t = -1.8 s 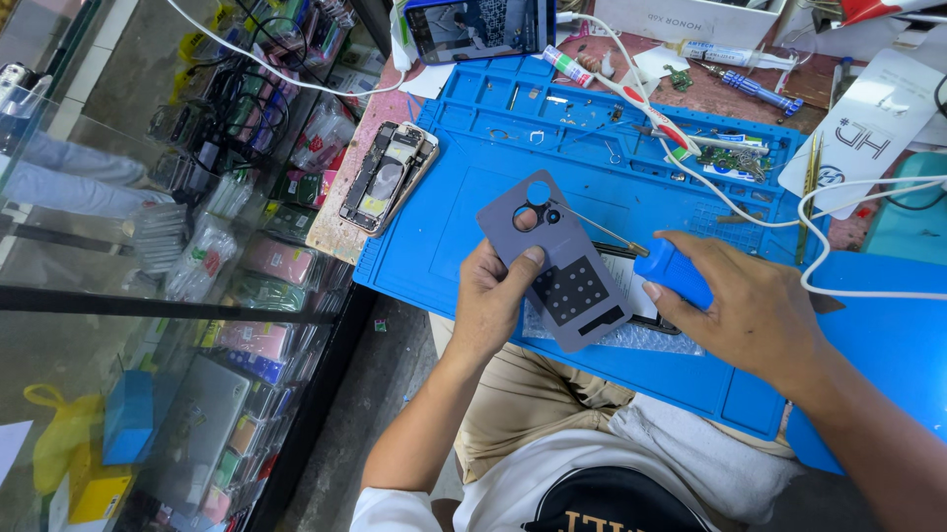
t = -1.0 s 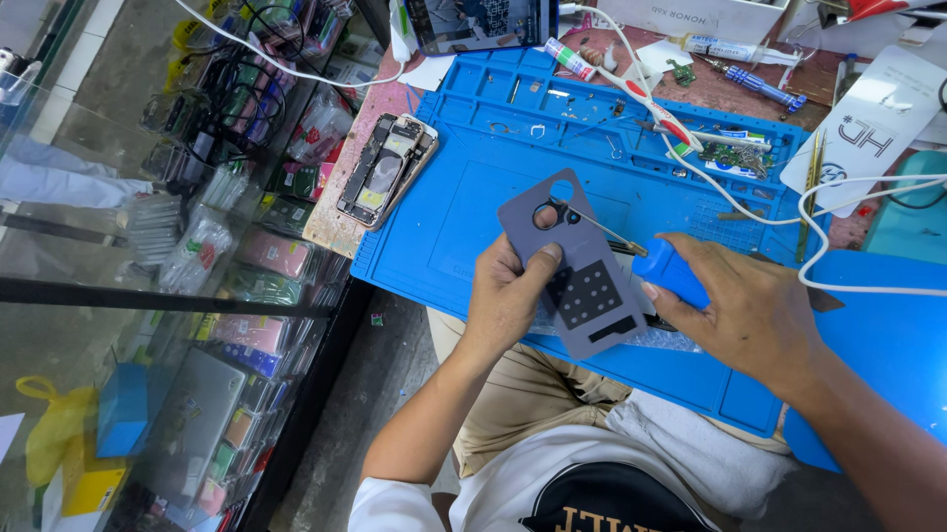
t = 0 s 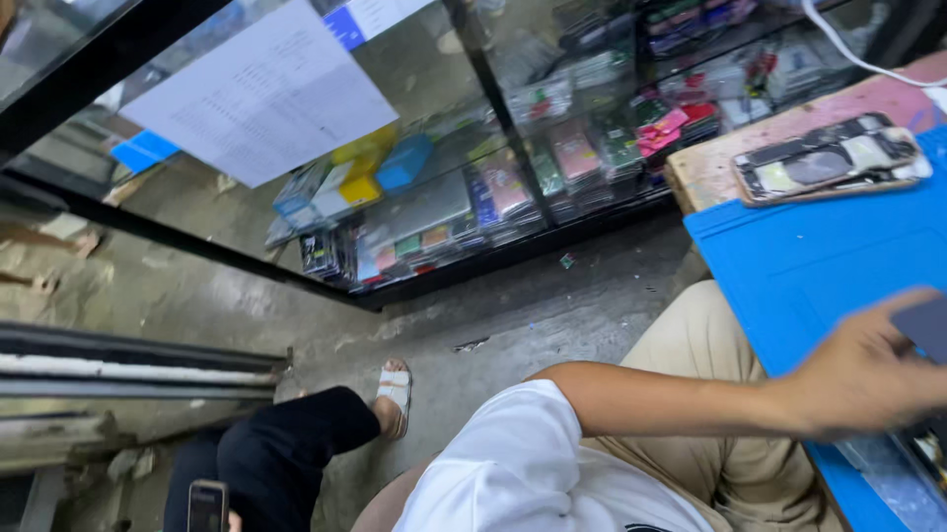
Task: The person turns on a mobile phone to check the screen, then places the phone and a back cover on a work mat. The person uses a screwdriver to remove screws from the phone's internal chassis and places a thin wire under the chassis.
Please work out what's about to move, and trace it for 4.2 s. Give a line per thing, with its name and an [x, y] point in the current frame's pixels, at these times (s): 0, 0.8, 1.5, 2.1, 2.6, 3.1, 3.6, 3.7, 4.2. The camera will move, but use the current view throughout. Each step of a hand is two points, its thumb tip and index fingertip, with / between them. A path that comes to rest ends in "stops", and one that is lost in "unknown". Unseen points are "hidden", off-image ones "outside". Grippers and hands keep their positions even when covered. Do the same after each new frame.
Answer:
gray phone back cover: [926, 325] [886, 442] outside outside outside outside outside outside outside
left hand: outside/[943, 362] [838, 382]/[861, 429] [940, 294]/outside outside outside outside outside outside outside
right hand: [808, 416]/[836, 363] outside/[895, 480] outside outside outside outside outside outside outside

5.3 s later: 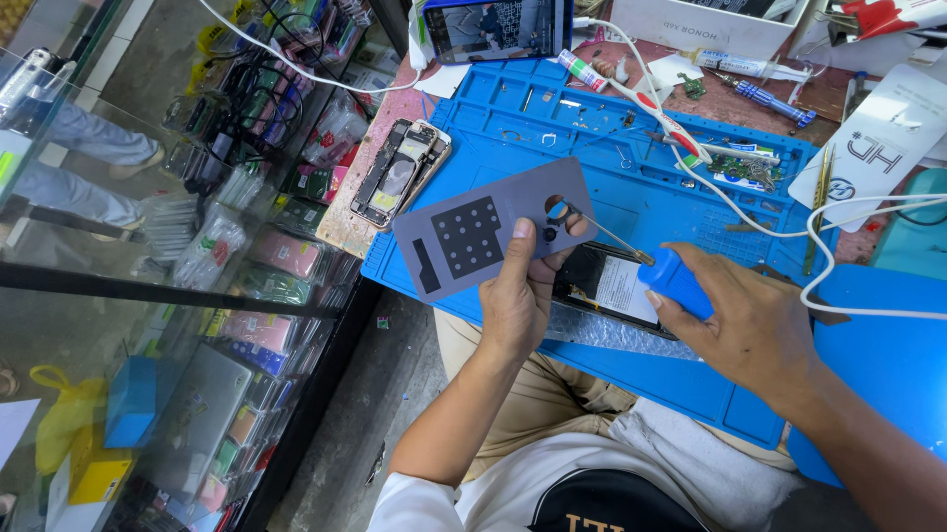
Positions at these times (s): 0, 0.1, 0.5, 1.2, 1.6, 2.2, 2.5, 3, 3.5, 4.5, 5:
gray phone back cover: [494, 229] [494, 229] [497, 229] [501, 228] [502, 223] [500, 216] [502, 214] [505, 216] stops

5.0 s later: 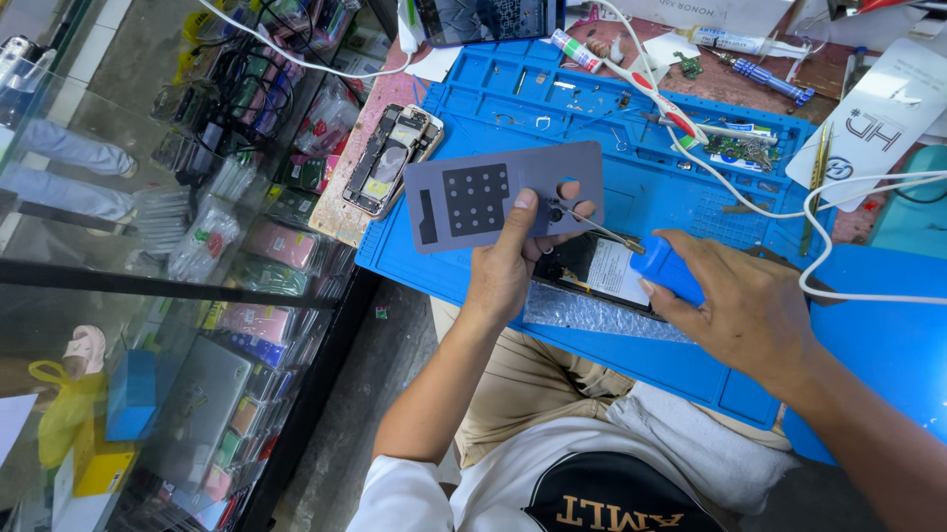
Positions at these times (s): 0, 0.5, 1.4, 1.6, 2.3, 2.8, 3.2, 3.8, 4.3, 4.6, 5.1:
gray phone back cover: [503, 197] [493, 178] [512, 169] stops
blue rotary tool with thin metal rod: [670, 270] [697, 253] [678, 267] [682, 277] [656, 283] [672, 271] [666, 283] [650, 292] [662, 312] [653, 316] [664, 294]
left hand: [522, 192]/[553, 175] [518, 175]/[534, 161] [585, 203]/[584, 207] [564, 223]/[552, 232] [522, 246]/[525, 241] [509, 268]/[505, 211] [537, 271]/[532, 266] [517, 282]/[515, 275] [531, 320]/[524, 312] [517, 338]/[505, 330] [525, 315]/[524, 284]
right hand: [650, 288]/[665, 235] [662, 270]/[688, 214] [648, 287]/[667, 227] [652, 300]/[663, 236] [640, 315]/[649, 250] [655, 304]/[660, 241] [647, 314]/[653, 251] [644, 323]/[643, 262] [657, 340]/[652, 274] [659, 345]/[644, 281] [673, 326]/[660, 265]

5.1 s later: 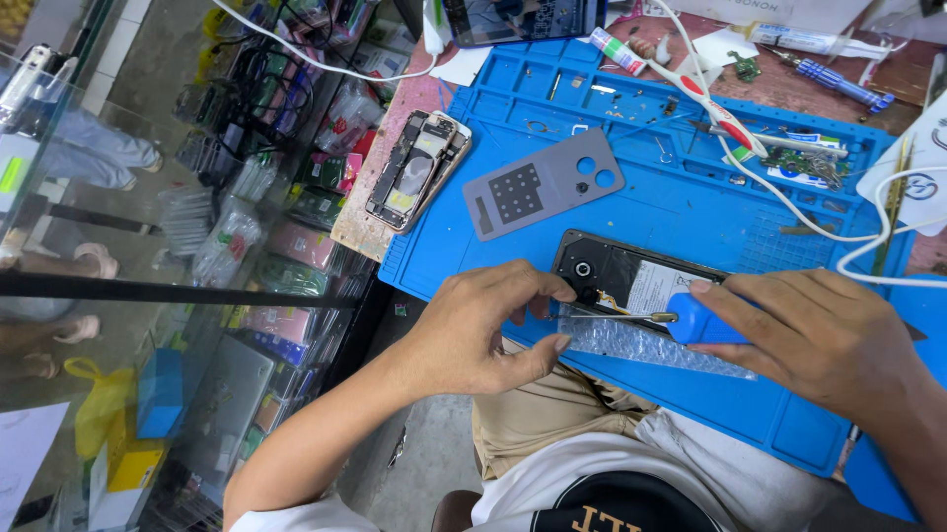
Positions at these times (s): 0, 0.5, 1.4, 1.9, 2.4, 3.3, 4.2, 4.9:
blue rotary tool with thin metal rod: [709, 321] [707, 323] [708, 321] [698, 314] [694, 332] [717, 298] [701, 304] [715, 302]
left hand: [556, 346]/[555, 312] [559, 331]/[555, 319] [555, 325]/[553, 310] [555, 318]/[560, 288] [540, 342]/[526, 341] [362, 307]/[352, 310] [529, 290]/[516, 296] [508, 290]/[497, 292]
right hand: [717, 355]/[706, 290] [709, 357]/[703, 289] [707, 355]/[699, 283] [700, 347]/[694, 286] [701, 362]/[691, 298] [706, 333]/[712, 264] [693, 330]/[700, 273] [707, 332]/[708, 268]

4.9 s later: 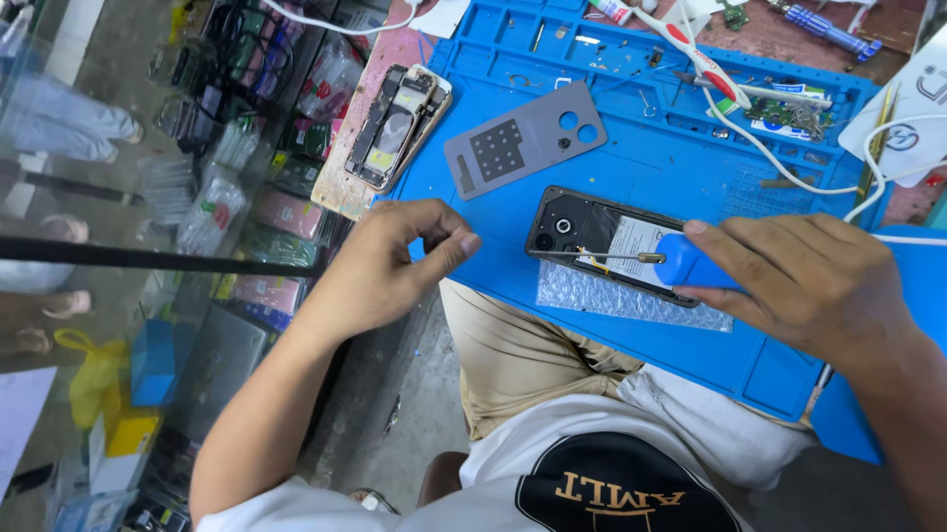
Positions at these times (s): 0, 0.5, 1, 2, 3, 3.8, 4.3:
blue rotary tool with thin metal rod: [700, 263] [684, 273] [686, 276] [682, 281] [684, 281] [683, 274] [678, 281]
left hand: [487, 249]/[476, 251] [545, 269]/[533, 263] [500, 252]/[493, 250] [541, 280]/[535, 268] [541, 277]/[531, 264] [538, 262]/[535, 250] [512, 281]/[512, 270]
right hand: [690, 294]/[695, 227] [684, 301]/[690, 237] [686, 307]/[687, 243] [678, 310]/[679, 243] [678, 316]/[675, 246] [675, 308]/[673, 239] [675, 316]/[668, 248]

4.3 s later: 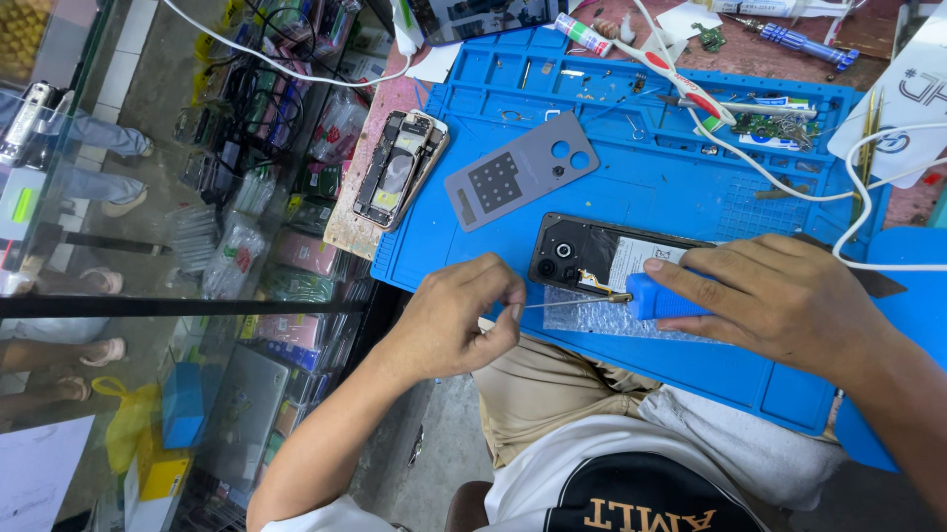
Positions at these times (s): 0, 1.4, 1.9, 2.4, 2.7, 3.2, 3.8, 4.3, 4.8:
blue rotary tool with thin metal rod: [670, 299] [787, 128] [791, 82] [847, 323] [859, 354] [855, 339] [844, 351] [812, 313] [813, 311]
black phone with exposed battery: [618, 263] [618, 263] [618, 263] [618, 263] [648, 257] [664, 277] [657, 278] stops
left hand: [509, 314]/[508, 303] [502, 353]/[487, 342] [525, 346]/[498, 316] [575, 314]/[564, 242] [591, 305]/[601, 205] [637, 350]/[600, 261] [640, 347]/[599, 270] [645, 357]/[616, 285] [649, 355]/[621, 283]
right hand: [674, 332]/[655, 268] [757, 165]/[808, 82] [770, 112]/[806, 54] [823, 346]/[866, 281] [824, 370]/[861, 315] [816, 362]/[853, 297] [812, 372]/[847, 303] [783, 339]/[818, 276] [792, 337]/[818, 272]

